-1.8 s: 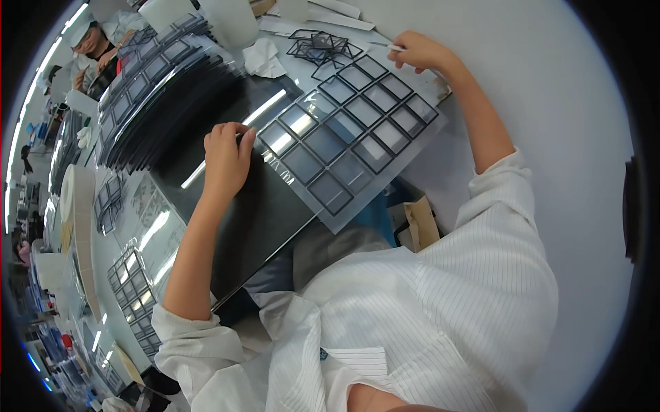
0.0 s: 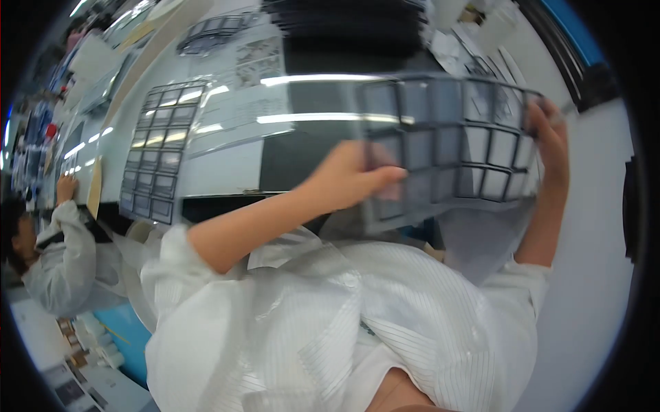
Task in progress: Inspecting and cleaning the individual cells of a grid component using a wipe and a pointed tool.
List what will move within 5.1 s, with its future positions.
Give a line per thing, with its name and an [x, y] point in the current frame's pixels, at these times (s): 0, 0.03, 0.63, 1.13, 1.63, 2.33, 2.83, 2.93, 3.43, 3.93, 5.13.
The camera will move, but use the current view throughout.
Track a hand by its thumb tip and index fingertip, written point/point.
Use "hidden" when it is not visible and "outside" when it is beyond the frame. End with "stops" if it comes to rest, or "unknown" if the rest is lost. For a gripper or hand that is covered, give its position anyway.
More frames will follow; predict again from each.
small craft knife with white handle: [565, 108] [552, 109] [405, 104] [313, 134] [251, 166] [267, 238] [268, 230] [271, 223] [273, 231] [271, 230] [290, 131]
clear sheet with black frame grid: [449, 147] [435, 150] [325, 175] [320, 172] [317, 173] [316, 156] [311, 153] [307, 150] [309, 152] [310, 151] [325, 160]
left hand: [413, 177]/[404, 182] [390, 174]/[383, 179] [252, 220]/[257, 222] [244, 209]/[251, 210] [240, 198]/[258, 202] [251, 239]/[259, 226] [252, 232]/[262, 226] [251, 232]/[262, 226] [251, 230]/[263, 225] [253, 231]/[263, 225] [234, 204]/[257, 204]
right hand: [540, 116]/[537, 119] [522, 109]/[520, 113] [381, 118]/[387, 113] [329, 133]/[320, 125] [267, 179]/[256, 163] [274, 245]/[262, 227] [280, 230]/[263, 224] [278, 227]/[262, 222] [281, 229]/[264, 227] [279, 226]/[265, 222] [292, 157]/[289, 140]

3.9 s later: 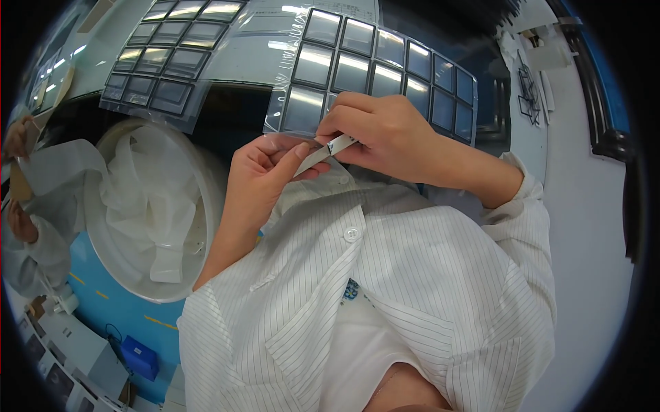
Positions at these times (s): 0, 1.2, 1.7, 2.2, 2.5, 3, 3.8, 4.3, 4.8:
small craft knife with white handle: [332, 148] [407, 47] [368, 71] [296, 93] [286, 97] [280, 97] [286, 96] hidden hidden
clear sheet with black frame grid: [374, 80] [380, 95] [363, 108] [371, 103] [371, 103] [371, 103] [372, 103] [374, 103] [369, 102]
left hand: [304, 145]/[314, 142] [287, 105]/[308, 116] [272, 107]/[287, 122] [284, 105]/[304, 114] [281, 103]/[305, 117] [279, 101]/[306, 118] [281, 100]/[308, 118] [279, 100]/[307, 117] [286, 106]/[307, 123]
right hand: [340, 147]/[332, 135] [399, 72]/[401, 55] [376, 74]/[367, 59] [316, 100]/[305, 90] [309, 101]/[301, 91] [297, 97]/[300, 90] [311, 100]/[311, 93] [314, 112]/[307, 100] [344, 112]/[333, 101]

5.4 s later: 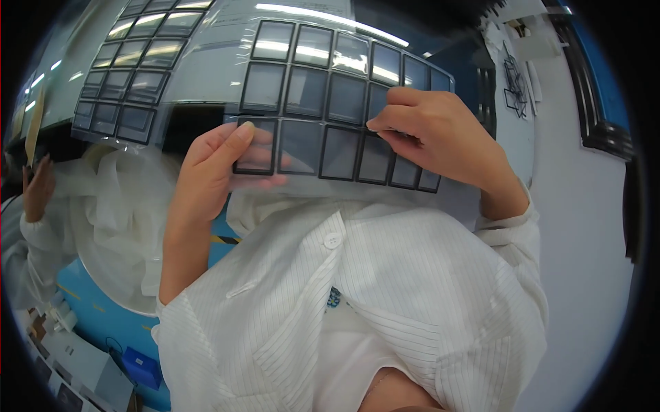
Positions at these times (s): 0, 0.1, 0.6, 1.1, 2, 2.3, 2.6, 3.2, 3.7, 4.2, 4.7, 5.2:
small craft knife with white handle: hidden hidden hidden [450, 120] outside [436, 131] [402, 161] [431, 191] [311, 106] [259, 110] hidden hidden
clear sheet with black frame grid: [345, 103] [344, 103] [348, 108] [361, 84] [361, 84] [361, 84] [353, 90] [351, 119] [336, 126] [335, 131] [337, 133] [332, 125]
left hand: [250, 125]/[270, 140] [246, 123]/[266, 138] [234, 126]/[257, 140] [333, 212]/[314, 222] unknown
right hand: [388, 132]/[384, 127] [407, 136]/[404, 131] [455, 155]/[453, 151] [430, 179]/[424, 109] outside [433, 129]/[434, 100] [398, 154]/[395, 115] [419, 177]/[409, 154] [330, 115]/[311, 98] [282, 116]/[266, 107] [280, 118]/[275, 112] [348, 126]/[333, 117]

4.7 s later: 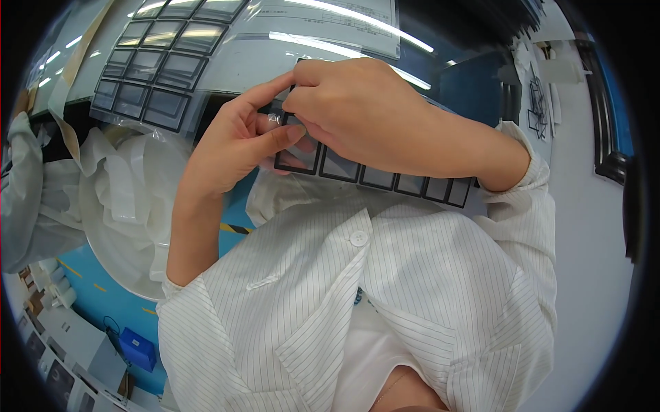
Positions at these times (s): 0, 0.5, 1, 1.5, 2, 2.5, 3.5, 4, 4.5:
small craft knife with white handle: hidden hidden hidden [477, 175] [454, 166] [472, 114] [466, 119] [519, 8] [456, 52]
clear sheet with black frame grid: [371, 139] [368, 131] [377, 134] [382, 141] [426, 118] [426, 118] [436, 54] outside hidden
left hand: [299, 131]/[299, 81] [302, 133]/[298, 77] [295, 131]/[292, 75] [285, 130]/[282, 74] [327, 267]/[379, 226] [303, 63]/[309, 26] outside unknown
right hand: [320, 120]/[316, 114] [386, 136]/[373, 126] [444, 156]/[438, 149] [496, 176]/[494, 174] [435, 213]/[434, 161] [463, 145]/[464, 114] [479, 120]/[484, 107] [525, 15]/[529, 9] [453, 48]/[453, 42]

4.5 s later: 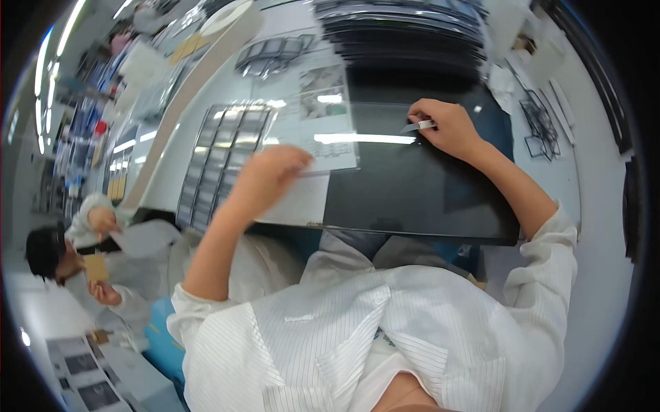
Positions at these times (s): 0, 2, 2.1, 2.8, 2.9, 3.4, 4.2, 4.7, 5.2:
small craft knife with white handle: [422, 126] [282, 98] [283, 99] [280, 108] [282, 104] [279, 115] [482, 152] [484, 153] [486, 158]
clear sheet with black frame grid: [220, 165] [212, 170] [213, 170] [224, 174] [207, 193] [251, 184] [390, 186] [396, 190] [399, 195]
left hand: [298, 167]/[304, 160] [278, 133]/[268, 132] [280, 133]/[269, 131] [211, 115]/[211, 119] [178, 128]/[180, 130] [339, 180]/[326, 168] [298, 216]/[300, 236] [311, 216]/[309, 219] [318, 185]/[312, 183]
right hand: [418, 123]/[415, 118] [282, 117]/[289, 118] [282, 118]/[289, 119] [279, 122]/[275, 122] [277, 118]/[277, 120] [277, 126]/[295, 122] [473, 144]/[479, 168] [470, 147]/[477, 162] [471, 156]/[481, 170]

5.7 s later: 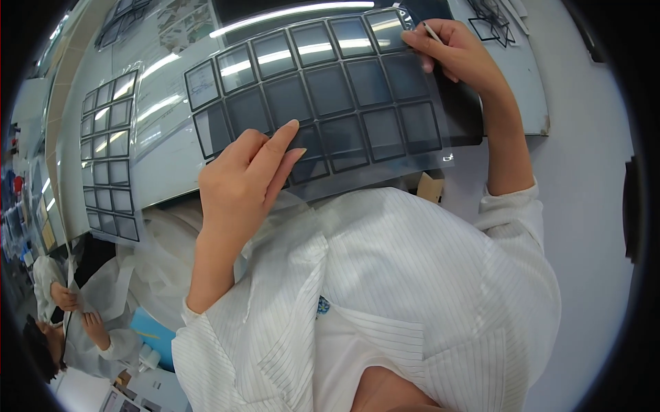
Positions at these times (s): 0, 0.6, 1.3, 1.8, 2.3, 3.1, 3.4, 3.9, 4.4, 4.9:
small craft knife with white handle: [433, 34] [435, 35] [438, 33] [491, 40] [489, 55] stops
clear sheet with black frame grid: [312, 100] [314, 96] [322, 91] stops
white wipe: outside outside outside outside outside [331, 4] [311, 12] outside [408, 52] [396, 27]
left hand: [292, 152]/[293, 129] [304, 141]/[300, 126] [312, 126]/[300, 122] [307, 124]/[297, 121] [300, 117]/[290, 121] outside outside [327, 37]/[336, 24] [346, 76]/[363, 57] [329, 94]/[374, 63]
right hand: [404, 35]/[425, 53] [405, 31]/[414, 51] [404, 35]/[414, 53] [466, 34]/[477, 31] outside outside outside/[330, 6] outside [427, 71]/[408, 54] [418, 50]/[394, 24]

